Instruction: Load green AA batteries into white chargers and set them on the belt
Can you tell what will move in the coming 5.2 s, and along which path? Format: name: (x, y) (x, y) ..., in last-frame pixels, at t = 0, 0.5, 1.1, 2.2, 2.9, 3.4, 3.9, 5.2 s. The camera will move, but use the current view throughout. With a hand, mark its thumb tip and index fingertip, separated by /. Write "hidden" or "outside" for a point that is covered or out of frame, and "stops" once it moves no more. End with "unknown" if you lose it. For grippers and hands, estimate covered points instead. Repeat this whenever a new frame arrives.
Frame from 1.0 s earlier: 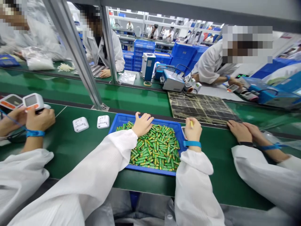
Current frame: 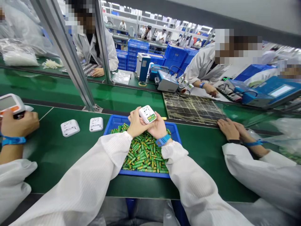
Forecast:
yellow-handled pry tool: (163, 119) (161, 120) (167, 119) (154, 124) (171, 118) (173, 118) (160, 123) (161, 120)
white device with orange-trimmed screen: (148, 114) (145, 115) (146, 122) (146, 127) (144, 120) (146, 120) (146, 120) (79, 119)
left hand: (152, 124)/(142, 108) (147, 124)/(144, 107) (147, 131)/(147, 116) (147, 136)/(147, 123) (145, 129)/(144, 115) (148, 129)/(145, 114) (148, 130)/(146, 115) (110, 110)/(111, 99)
right hand: (153, 111)/(145, 110) (153, 112)/(146, 114) (156, 111)/(160, 121) (148, 121)/(149, 125) (161, 114)/(164, 121) (161, 115)/(164, 122) (156, 117)/(162, 123) (151, 115)/(154, 121)

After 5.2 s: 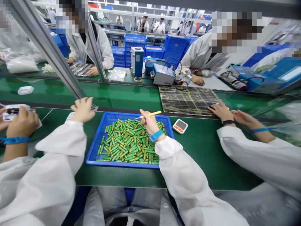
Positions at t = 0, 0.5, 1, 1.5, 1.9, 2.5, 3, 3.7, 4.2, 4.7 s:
yellow-handled pry tool: (150, 114) (175, 121) (167, 118) (156, 115) (161, 114) (157, 118) (153, 123) (157, 116) (154, 117) (161, 116)
white device with orange-trimmed screen: (180, 126) (160, 120) (140, 113) (138, 117) (140, 120) (138, 119) (136, 121) (133, 116) stops
left hand: (102, 107)/(103, 97) (127, 115)/(130, 108) (144, 123)/(137, 108) (146, 129)/(139, 111) (143, 131)/(141, 114) (142, 129)/(138, 114) (139, 129)/(137, 118) (137, 126)/(132, 112) (138, 125)/(131, 111) (139, 124)/(131, 111)
right hand: (140, 109)/(145, 115) (175, 121)/(177, 119) (147, 109)/(149, 110) (145, 110)/(147, 112) (155, 106)/(153, 112) (144, 113)/(148, 122) (140, 119)/(145, 127) (145, 111)/(151, 121) (144, 111)/(149, 118) (150, 109)/(155, 119)

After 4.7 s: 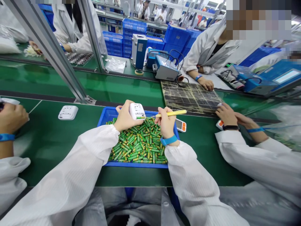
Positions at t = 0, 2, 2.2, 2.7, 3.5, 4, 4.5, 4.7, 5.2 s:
yellow-handled pry tool: (169, 114) (195, 118) (172, 110) (158, 115) (163, 122) (160, 126) (172, 117) stops
white device with orange-trimmed screen: (137, 112) (79, 115) stops
white device with orange-trimmed screen: (181, 125) (182, 111) (150, 102) (139, 110) (142, 119) (142, 119) (139, 115) stops
left hand: (142, 121)/(135, 106) (100, 110)/(86, 91) (147, 119)/(140, 91) (145, 123)/(138, 101) (144, 128)/(142, 112) (143, 126)/(141, 113) (142, 125)/(137, 109) stops
right hand: (158, 106)/(162, 117) (181, 114)/(185, 115) (158, 102)/(152, 105) (145, 108)/(140, 110) (145, 117)/(154, 120) (146, 122)/(152, 126) (157, 114)/(165, 118) stops

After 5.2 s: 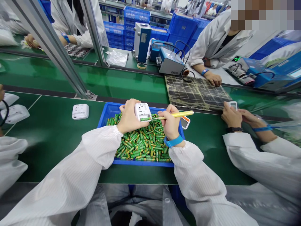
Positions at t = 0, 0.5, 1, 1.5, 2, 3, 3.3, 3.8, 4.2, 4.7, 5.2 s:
yellow-handled pry tool: (176, 115) (174, 116) (172, 114) (184, 123) (195, 111) (163, 105) (162, 106) (173, 107) (164, 113) (152, 120) (170, 110)
white device with orange-trimmed screen: (143, 112) (142, 113) (134, 104) (91, 111) (95, 109) stops
white device with orange-trimmed screen: (185, 122) (185, 122) (185, 122) (182, 119) (190, 109) (150, 117) (149, 119) (144, 113) (143, 114) (142, 116) (141, 112)
left hand: (146, 122)/(140, 105) (146, 122)/(140, 105) (134, 110)/(131, 96) (97, 118)/(89, 105) (126, 106)/(123, 82) (149, 132)/(153, 104) (150, 134)/(151, 107) (145, 124)/(143, 107) (145, 123)/(140, 107) (140, 124)/(140, 112) (143, 123)/(137, 107)
right hand: (160, 112)/(168, 117) (158, 112)/(167, 116) (160, 108)/(168, 114) (179, 123)/(182, 122) (180, 112)/(189, 111) (151, 104)/(148, 109) (149, 105)/(148, 110) (159, 102)/(158, 102) (147, 113)/(154, 115) (148, 116)/(151, 120) (156, 112)/(161, 114)

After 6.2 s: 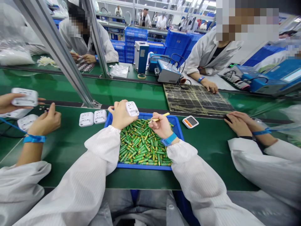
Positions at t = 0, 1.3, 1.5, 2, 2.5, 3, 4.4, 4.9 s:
yellow-handled pry tool: (160, 117) (159, 118) (170, 113) (190, 120) (152, 112) hidden (164, 117) (173, 116)
white device with orange-trimmed screen: (132, 109) (91, 113) (98, 116) (97, 117) (97, 117) (97, 117) hidden hidden
white device with orange-trimmed screen: (190, 122) (190, 122) (190, 122) (188, 121) (141, 111) (148, 115) (145, 120) (142, 117)
left hand: (136, 115)/(128, 103) (97, 118)/(90, 106) (102, 123)/(96, 111) (142, 114)/(146, 112) (153, 122)/(143, 107) (151, 124)/(144, 108) (148, 129)/(143, 116) (146, 125)/(139, 112)
right hand: (153, 117)/(158, 119) (150, 118)/(154, 121) (161, 108)/(162, 111) (182, 121)/(191, 118) (139, 115)/(152, 108) (150, 107)/(156, 113) (151, 118)/(157, 121) (161, 115)/(167, 119)

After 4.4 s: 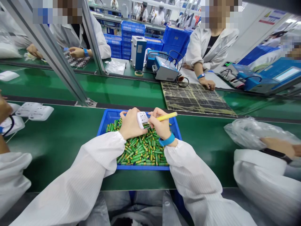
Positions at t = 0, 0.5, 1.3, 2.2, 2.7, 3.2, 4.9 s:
yellow-handled pry tool: (163, 117) (171, 116) (161, 119) (159, 117) (171, 127) outside (225, 156)
white device with orange-trimmed screen: (143, 120) (140, 117) (142, 118) (119, 102) (102, 108) (68, 120) hidden
left hand: (145, 129)/(140, 115) (144, 125)/(136, 112) (147, 126)/(139, 112) (121, 107)/(116, 95) unknown
right hand: (149, 119)/(155, 121) (159, 115)/(165, 119) (154, 116)/(161, 120) (157, 112)/(163, 118) (158, 128)/(164, 131) outside (220, 147)/(212, 145)

